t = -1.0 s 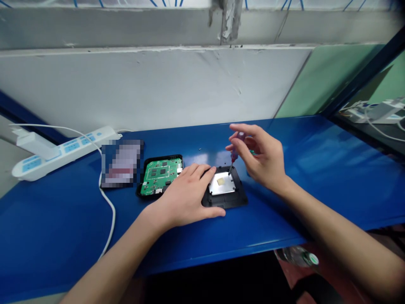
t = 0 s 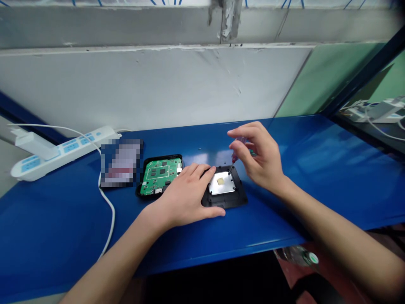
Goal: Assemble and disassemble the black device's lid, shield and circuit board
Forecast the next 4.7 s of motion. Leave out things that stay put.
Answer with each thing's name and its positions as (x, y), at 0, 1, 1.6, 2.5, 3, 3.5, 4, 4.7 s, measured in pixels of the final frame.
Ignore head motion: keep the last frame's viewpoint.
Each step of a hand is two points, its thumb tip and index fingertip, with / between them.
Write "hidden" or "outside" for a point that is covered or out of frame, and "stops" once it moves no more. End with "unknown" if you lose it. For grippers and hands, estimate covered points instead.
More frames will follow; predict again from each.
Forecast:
small screwdriver with clear purple handle: (236, 152) (231, 147) (229, 149) (239, 160) (236, 163) (237, 163) (241, 170) (238, 168)
right hand: (234, 144)/(228, 136) (242, 137)/(239, 126) (237, 142)/(235, 132) (239, 143)/(237, 134) (233, 148)/(232, 140) (235, 147)/(233, 139) (242, 153)/(248, 150) (233, 154)/(235, 150)

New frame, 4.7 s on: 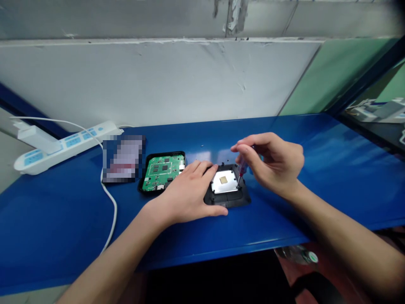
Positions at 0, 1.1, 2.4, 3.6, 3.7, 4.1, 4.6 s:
right hand: (237, 151)/(239, 147) (235, 155)/(239, 151) (234, 155)/(241, 151) (236, 150)/(233, 143) (248, 146)/(236, 139) (234, 153)/(235, 147) (231, 157)/(238, 149)

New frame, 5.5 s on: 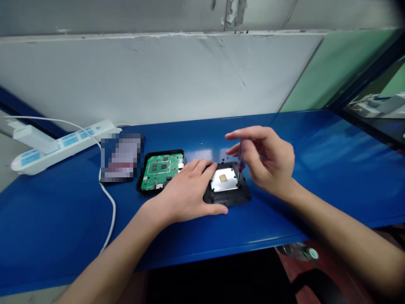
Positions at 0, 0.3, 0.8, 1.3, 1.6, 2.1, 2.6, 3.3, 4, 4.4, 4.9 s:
small screwdriver with clear purple handle: (242, 160) (243, 163) (245, 161) (245, 158) (241, 160) (240, 161) (246, 150) (245, 159) stops
right hand: (245, 144)/(235, 137) (232, 155)/(236, 147) (249, 145)/(234, 144) (254, 142)/(237, 140) (243, 144)/(233, 132) (240, 145)/(231, 137) (256, 132)/(248, 124) (247, 140)/(238, 134) (240, 144)/(244, 135) (232, 148)/(237, 135) (232, 147)/(232, 135)

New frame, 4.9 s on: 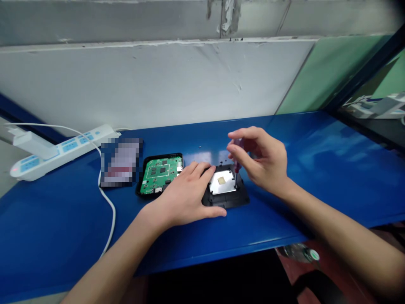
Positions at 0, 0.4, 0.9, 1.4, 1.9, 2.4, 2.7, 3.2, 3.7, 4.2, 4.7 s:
small screwdriver with clear purple handle: (239, 161) (241, 157) (238, 142) (232, 145) (234, 144) (237, 151) (230, 158) (225, 164) (225, 165) (225, 165) (219, 162)
left hand: (226, 213)/(216, 169) (226, 214)/(215, 169) (229, 216)/(218, 171) (229, 198)/(219, 165) (227, 194)/(217, 165) (221, 223)/(212, 173) (224, 223)/(211, 171) (228, 224)/(214, 173) stops
right hand: (229, 150)/(229, 138) (244, 139)/(238, 131) (248, 131)/(246, 123) (238, 138)/(238, 129) (241, 137)/(243, 128) (244, 139)/(244, 127) (233, 149)/(233, 136) (224, 160)/(222, 147) (225, 160)/(222, 149) (225, 161)/(222, 149) (219, 163)/(208, 149)

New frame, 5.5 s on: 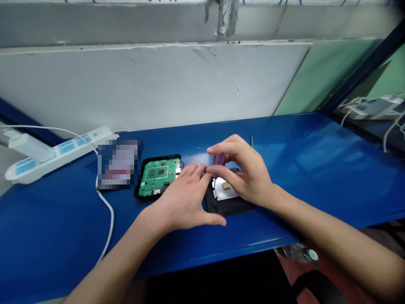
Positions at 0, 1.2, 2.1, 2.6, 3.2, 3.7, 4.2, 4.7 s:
right hand: (212, 170)/(207, 155) (212, 173)/(211, 156) (224, 165)/(209, 150) (226, 160)/(209, 148) (219, 165)/(210, 153) (216, 171)/(212, 155) (224, 164)/(210, 151) (220, 167)/(210, 152)

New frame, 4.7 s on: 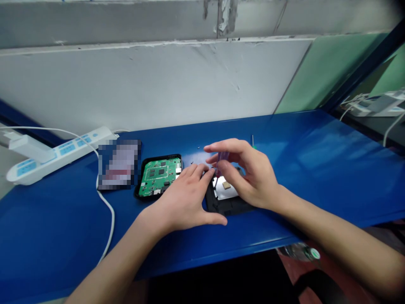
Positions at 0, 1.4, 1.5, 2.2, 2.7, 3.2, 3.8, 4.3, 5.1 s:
small screwdriver with clear purple handle: (219, 167) (219, 167) (218, 166) (234, 145) (226, 143) (233, 138) hidden hidden hidden
silver metal shield plate: (227, 187) (227, 187) (227, 187) (227, 187) (227, 187) (227, 187) (227, 187) (227, 187) (219, 185)
left hand: (229, 223)/(221, 172) (228, 221)/(217, 174) (229, 223)/(219, 172) (228, 224)/(216, 173) (223, 193)/(213, 169) (219, 186)/(209, 162) (223, 196)/(216, 173) (226, 224)/(221, 172) (221, 221)/(215, 173)
right hand: (219, 167)/(210, 151) (219, 166)/(209, 152) (225, 162)/(210, 144) (243, 137)/(244, 117) (232, 137)/(233, 128) (240, 130)/(243, 117) (230, 150)/(230, 151) (229, 148)/(231, 148) (229, 197)/(222, 179)

